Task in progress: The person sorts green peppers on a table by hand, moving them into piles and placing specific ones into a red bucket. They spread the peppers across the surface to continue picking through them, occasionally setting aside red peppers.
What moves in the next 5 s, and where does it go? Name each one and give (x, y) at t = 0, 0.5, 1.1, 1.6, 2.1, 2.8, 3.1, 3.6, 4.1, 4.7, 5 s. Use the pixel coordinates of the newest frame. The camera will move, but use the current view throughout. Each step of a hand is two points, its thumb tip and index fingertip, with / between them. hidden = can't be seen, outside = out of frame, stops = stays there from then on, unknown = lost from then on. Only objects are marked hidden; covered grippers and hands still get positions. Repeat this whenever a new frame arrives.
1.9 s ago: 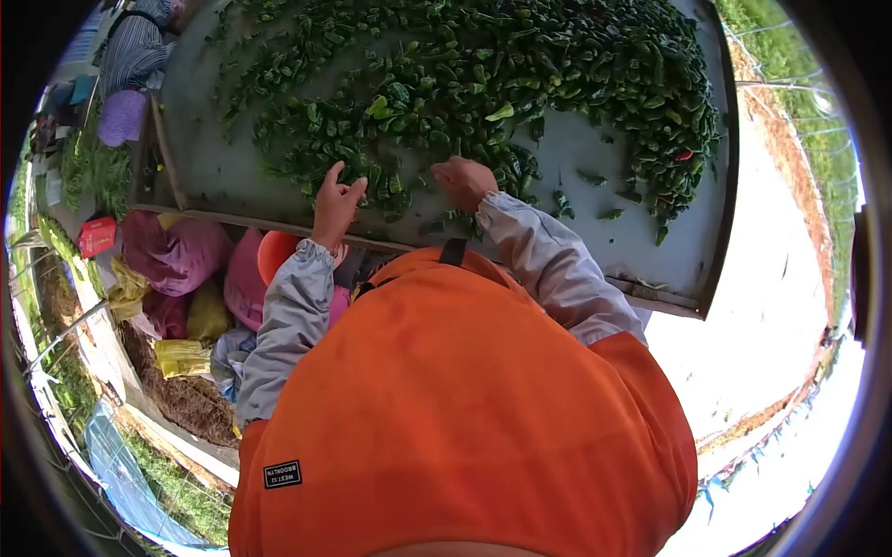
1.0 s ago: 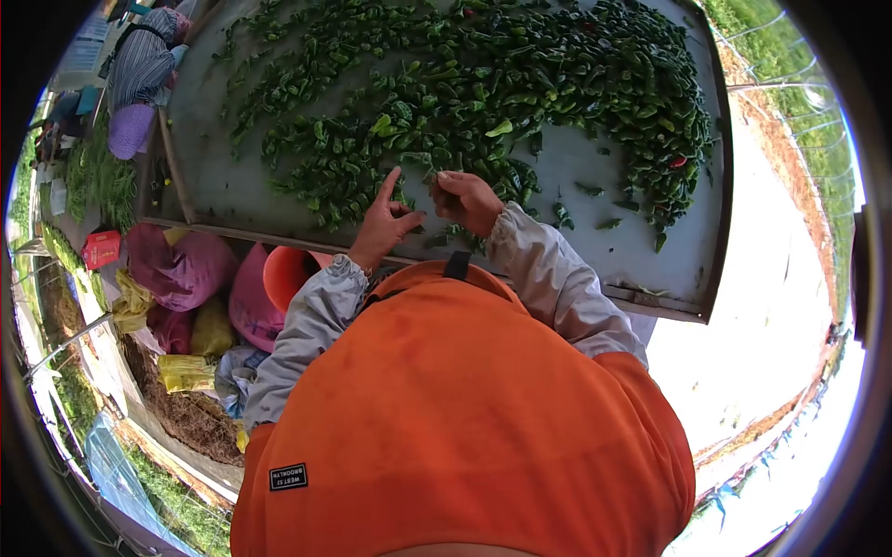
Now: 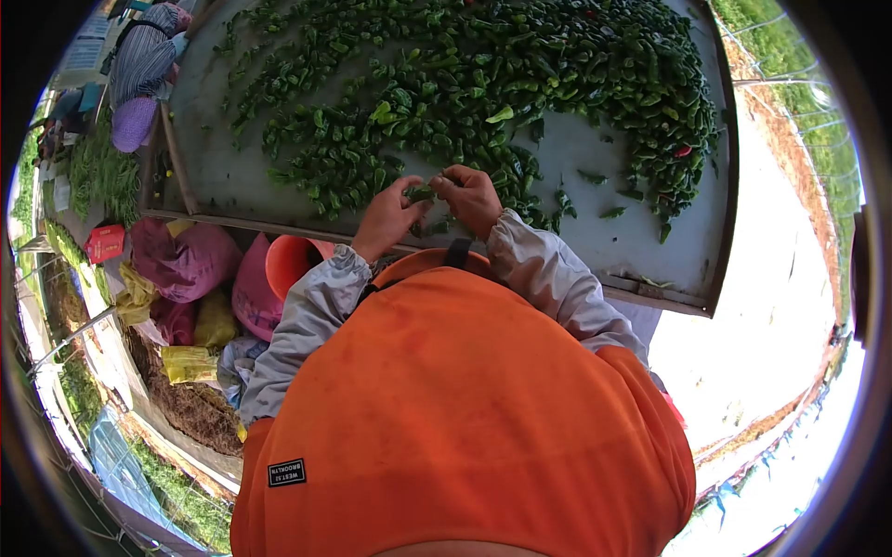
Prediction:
dark green pepper: (418, 192) (403, 199) (385, 208) (381, 193) (355, 233) (351, 252) (346, 245) (389, 215) (387, 223) (422, 206) (389, 208)
light green pepper: (500, 114) (500, 114) (500, 114) (500, 114) (500, 114) (500, 114) (500, 114) (459, 172) (449, 176) stops
left hand: (427, 202)/(427, 192) (413, 202)/(411, 198) (384, 193)/(389, 191) (353, 165)/(389, 164) (355, 219)/(352, 212) (350, 234)/(348, 228) (346, 229)/(342, 218) (393, 198)/(396, 191) (392, 206)/(397, 188) (427, 178)/(437, 181) (386, 188)/(391, 193)
right hand: (434, 181)/(435, 187) (483, 148)/(486, 157) (585, 325)/(592, 315) (523, 245)/(528, 244) (516, 230)/(539, 209) (523, 62)/(526, 46) (518, 58)/(524, 34) (497, 200)/(484, 180) (516, 99)/(516, 96) (448, 185)/(452, 182) (554, 56)/(552, 48)

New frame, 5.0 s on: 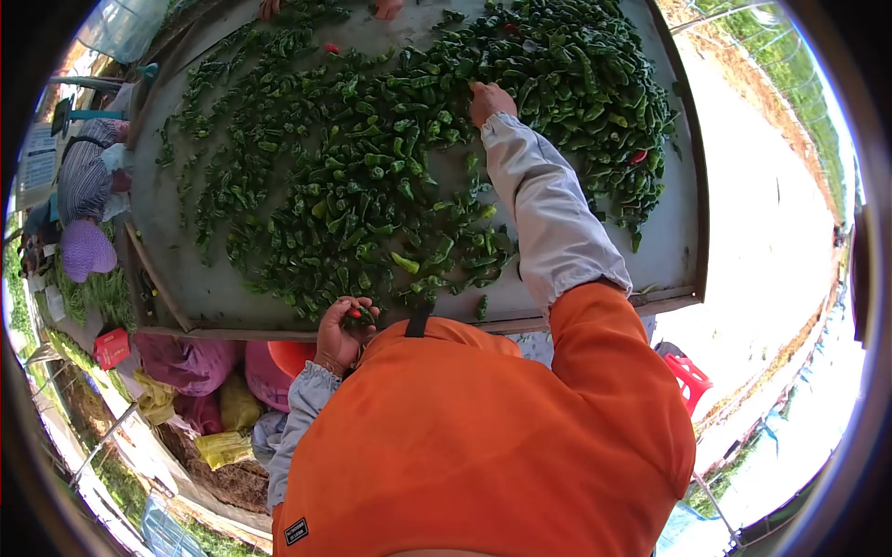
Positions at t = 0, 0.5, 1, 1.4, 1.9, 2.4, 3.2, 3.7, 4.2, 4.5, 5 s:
dark green pepper: (357, 320) (372, 314) (407, 313) (379, 322) (375, 326) (365, 327) (366, 329) (368, 328) (365, 328) (368, 327) (367, 342)
small red and green pepper: (354, 313) (361, 317) (393, 316) (370, 323) (365, 325) (351, 328) (356, 327) (355, 328) (353, 330) (357, 327) (354, 344)
red pepper: (471, 93) (448, 172) (419, 276) (381, 309) (373, 312) (365, 313) (372, 315) (371, 314) (366, 315) (371, 315) (364, 332)
left hand: (348, 303)/(354, 306) (362, 292)/(365, 301) (407, 290)/(417, 278) (371, 302)/(378, 300) (364, 305)/(370, 303) (358, 305)/(362, 305) (362, 306)/(366, 306) (362, 306)/(365, 304) (359, 307)/(362, 306) (365, 305)/(366, 304) (360, 318)/(360, 320)
right hand: (479, 99)/(475, 89) (479, 164)/(478, 151) (426, 284)/(422, 272) (457, 195)/(460, 170) (418, 197)/(409, 189) (409, 166)/(419, 162) (559, 167)/(565, 161) (468, 155)/(470, 142) (519, 238)/(521, 239) (524, 327)/(526, 323) (514, 217)/(515, 209)

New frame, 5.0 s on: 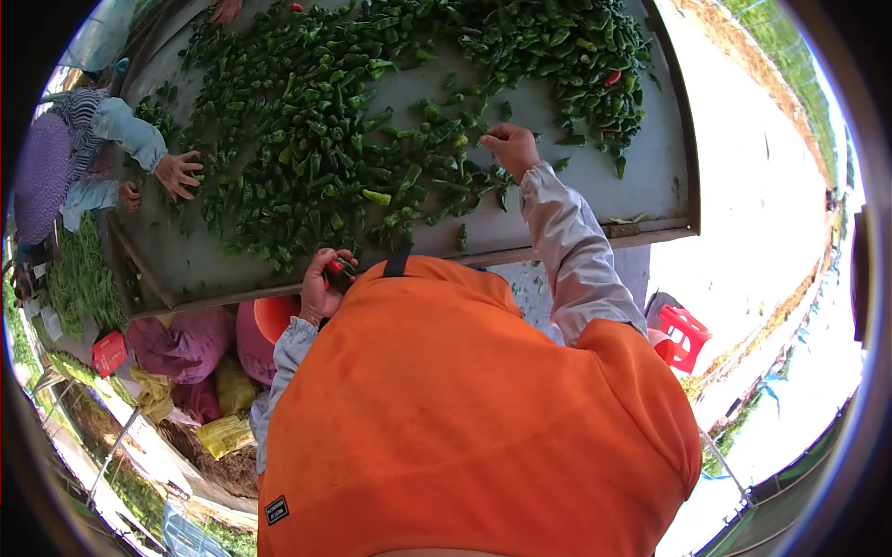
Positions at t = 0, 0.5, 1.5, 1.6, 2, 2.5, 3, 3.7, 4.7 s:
dark green pepper: (339, 278) (343, 280) (335, 286) (318, 295) (275, 344) (264, 352) hidden hidden hidden
red pepper: (334, 266) (339, 268) (330, 275) (310, 286) (266, 340) hidden hidden hidden hidden
left hand: (330, 254)/(331, 255) (334, 256)/(336, 259) (323, 263)/(325, 259) (302, 275)/(304, 272) (257, 336)/(261, 334) (251, 345)/(255, 347) (241, 335)/(245, 334) (215, 310)/(217, 305) (192, 318)/(199, 308)
right hand: (485, 139)/(487, 132) (502, 154)/(507, 150) (481, 211)/(485, 204) (465, 222)/(468, 214) (455, 239)/(459, 231) (405, 241)/(412, 235) (358, 267)/(368, 259) (384, 259)/(392, 256) (365, 234)/(374, 233)

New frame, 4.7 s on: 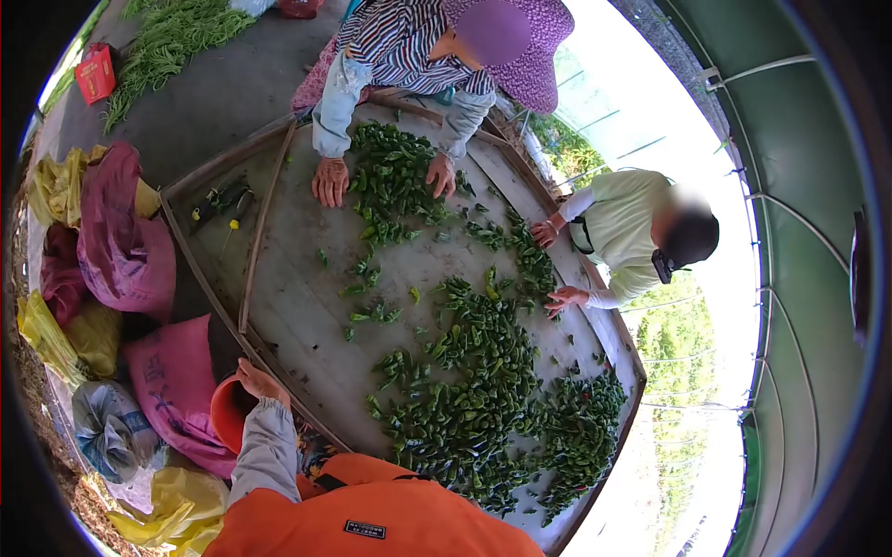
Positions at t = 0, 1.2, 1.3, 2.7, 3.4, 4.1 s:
right hand: (487, 504)/(482, 504) (483, 478)/(478, 479) (477, 478)/(471, 478) (426, 459)/(429, 449) (364, 329)/(382, 256) (347, 155)/(412, 46)

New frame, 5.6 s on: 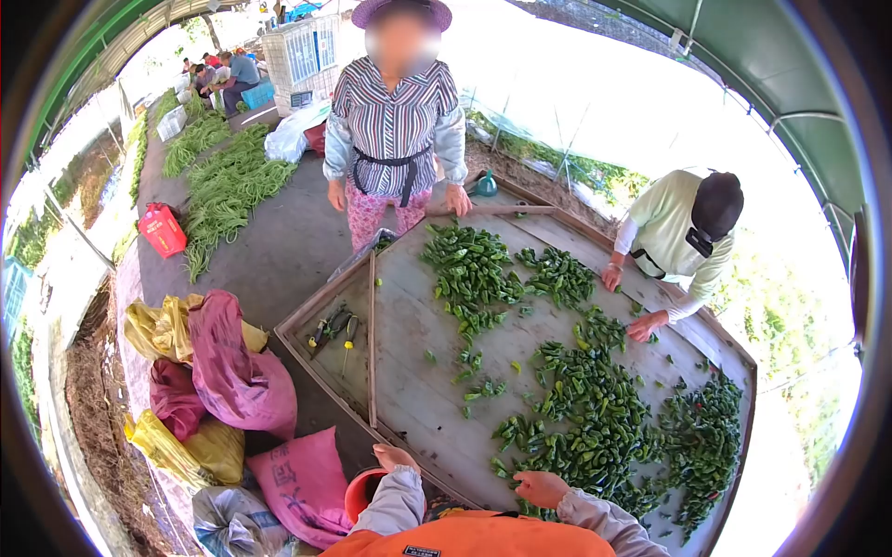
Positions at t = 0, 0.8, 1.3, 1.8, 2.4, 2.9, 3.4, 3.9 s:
left hand: (376, 446)/(381, 445) (375, 447)/(387, 448) (374, 444)/(379, 443) (373, 446)/(378, 444) (376, 446)/(386, 445) (386, 474)/(390, 475) (518, 438)/(504, 436) (554, 426)/(542, 422)
right hand: (518, 491)/(517, 480) (556, 520)/(556, 514) (549, 494)/(548, 494) (545, 510)/(545, 507) (549, 525)/(548, 521) (587, 530)/(586, 525) outside/(596, 555) outside

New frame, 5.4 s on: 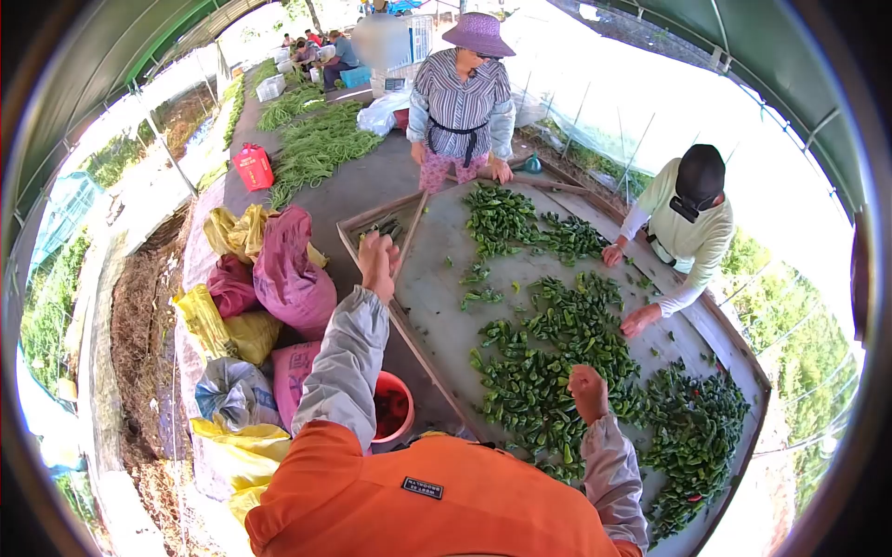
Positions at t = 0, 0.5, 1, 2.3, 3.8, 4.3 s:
left hand: (387, 238)/(380, 233) (436, 381)/(435, 376) (483, 422)/(475, 399) (495, 403)/(485, 373) (500, 411)/(486, 375) (507, 404)/(486, 372)
right hand: (573, 377)/(572, 372) (598, 483)/(598, 481) (602, 525)/(625, 514) (584, 475)/(607, 458) (583, 457)/(606, 453) (589, 431)/(610, 438)

